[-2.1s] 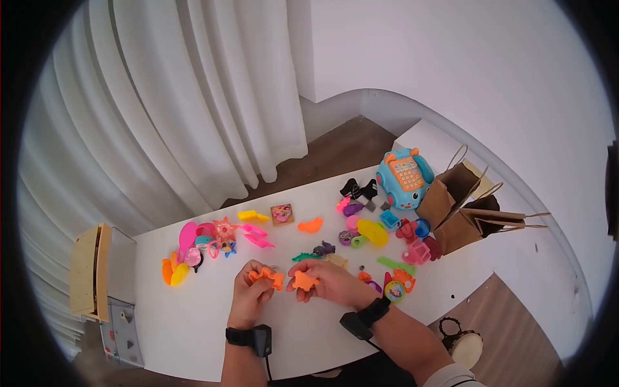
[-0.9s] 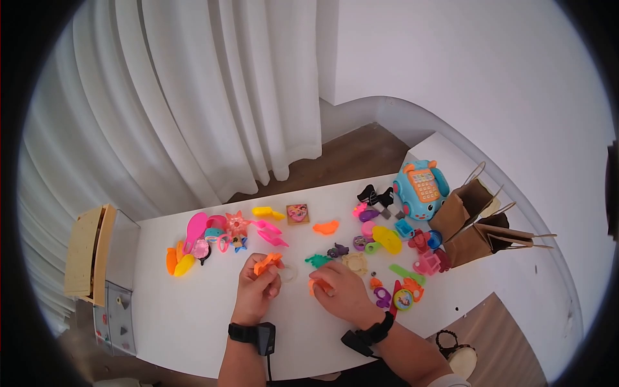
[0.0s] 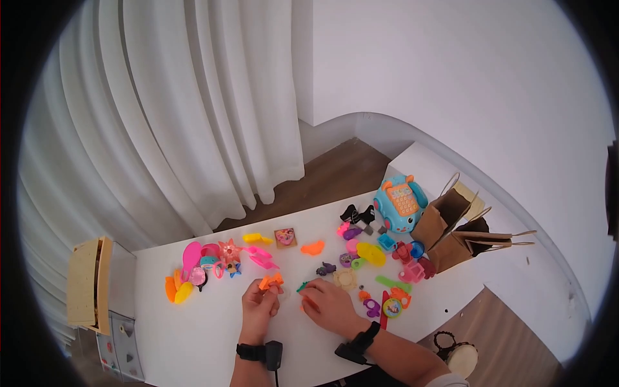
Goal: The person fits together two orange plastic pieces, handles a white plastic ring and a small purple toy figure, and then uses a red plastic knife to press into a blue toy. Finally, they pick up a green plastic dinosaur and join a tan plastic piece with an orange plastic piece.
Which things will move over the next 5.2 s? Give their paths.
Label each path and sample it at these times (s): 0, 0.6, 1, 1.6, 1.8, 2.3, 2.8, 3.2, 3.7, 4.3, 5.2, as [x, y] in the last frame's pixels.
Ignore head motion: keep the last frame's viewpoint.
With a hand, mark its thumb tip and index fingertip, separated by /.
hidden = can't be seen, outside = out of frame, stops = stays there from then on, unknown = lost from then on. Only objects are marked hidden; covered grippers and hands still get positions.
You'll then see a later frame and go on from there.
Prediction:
orange plastic animal-shaped mold: [271, 282] [270, 284] [263, 281] [270, 286] [282, 284] [287, 289] [299, 294] [293, 284] [298, 287] [303, 303] [299, 299]
flat orange plastic animal piece: [310, 304] [309, 302] [311, 304] [314, 306] [315, 308] [321, 310] [320, 309] [321, 311] hidden hidden hidden
green plastic dinosaur: [303, 287] hidden hidden hidden hidden [321, 285] [325, 283] stops
left hand: [274, 287]/[276, 284] [274, 289]/[276, 285] [268, 287]/[269, 283] [271, 297]/[266, 288] [283, 294]/[278, 284] [291, 295]/[289, 289] [303, 298]/[302, 292] [296, 294]/[292, 287] [309, 296]/[300, 294] [320, 298]/[306, 307] [311, 297]/[305, 297]
right hand: [305, 303]/[303, 293] [305, 303]/[303, 293] [306, 303]/[305, 295] [312, 308]/[313, 296] [314, 310]/[314, 294] [317, 309]/[317, 302] [319, 309]/[318, 300] [317, 310]/[317, 297] [318, 305]/[316, 294] [320, 304]/[319, 293] [321, 301]/[321, 290]

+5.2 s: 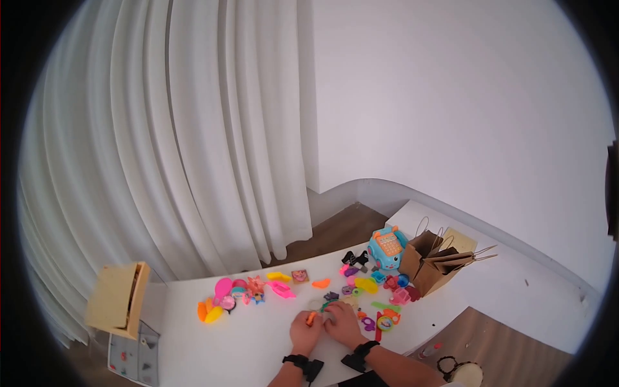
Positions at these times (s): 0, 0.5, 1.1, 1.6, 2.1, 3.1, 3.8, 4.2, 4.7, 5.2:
orange plastic animal-shaped mold: [310, 317] [305, 323] [307, 327] [305, 325] [304, 321] [296, 322] [294, 320] [296, 324] [294, 321] [298, 328]
left hand: [320, 315]/[315, 317] [314, 325]/[310, 328] [315, 328]/[309, 330] [313, 327]/[307, 326] [309, 322]/[303, 329] [303, 326]/[299, 327] [305, 327]/[300, 329] [303, 326]/[299, 336] [306, 327]/[302, 329] [287, 323]/[303, 334]

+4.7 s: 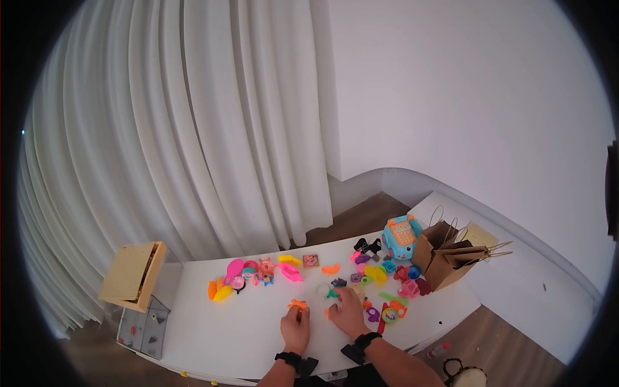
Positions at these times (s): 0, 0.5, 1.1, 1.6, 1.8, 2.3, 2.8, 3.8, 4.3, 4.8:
orange plastic animal-shaped mold: [298, 305] [301, 312] [299, 316] [309, 320] [304, 312] [308, 320] stops
left hand: [308, 312]/[305, 314] [290, 306]/[305, 319] [279, 305]/[308, 320] [290, 306]/[311, 318] [286, 305]/[309, 317] [290, 309]/[312, 320] [293, 311]/[311, 322] stops
right hand: [333, 305]/[335, 293] [335, 305]/[336, 293] [312, 322]/[304, 312] [313, 326]/[298, 308] [317, 322]/[304, 309] [317, 322]/[303, 312] stops

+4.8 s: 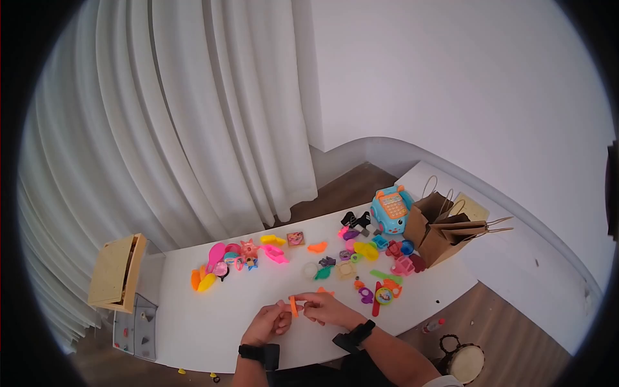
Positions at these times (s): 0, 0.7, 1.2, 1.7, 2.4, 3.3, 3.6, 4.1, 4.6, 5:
orange plastic animal-shaped mold: [293, 306] [289, 298] [284, 298] stops

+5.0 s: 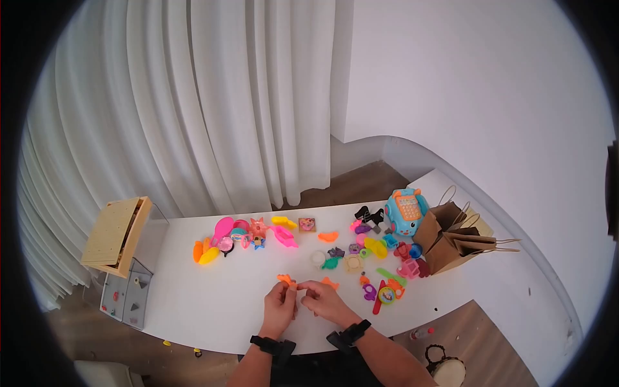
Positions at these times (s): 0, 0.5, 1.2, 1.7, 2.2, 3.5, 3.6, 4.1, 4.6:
right hand: [303, 300]/[296, 289] [303, 300]/[296, 289] [303, 303]/[298, 290] [303, 310]/[299, 296] [304, 308]/[301, 294] [302, 307]/[299, 291] [301, 308]/[300, 292] [293, 292]/[286, 276] [295, 296]/[285, 280]

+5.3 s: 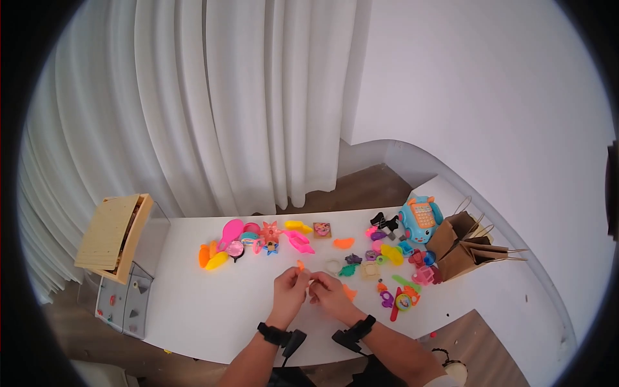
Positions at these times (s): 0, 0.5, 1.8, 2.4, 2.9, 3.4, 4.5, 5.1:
orange plastic animal-shaped mold: [301, 266] [306, 271] [310, 262] [313, 276] [315, 274] [319, 276] [323, 274] [315, 260]
left hand: [306, 270]/[308, 282] [301, 260]/[307, 274] [305, 266]/[319, 262] [304, 287]/[320, 276] [309, 284]/[321, 277] [311, 285]/[323, 273] [320, 282]/[326, 275] [307, 261]/[320, 261]
right hand: [312, 285]/[305, 280] [310, 276]/[302, 271] [322, 287]/[315, 268] [329, 289]/[314, 273] [331, 285]/[316, 268] stops

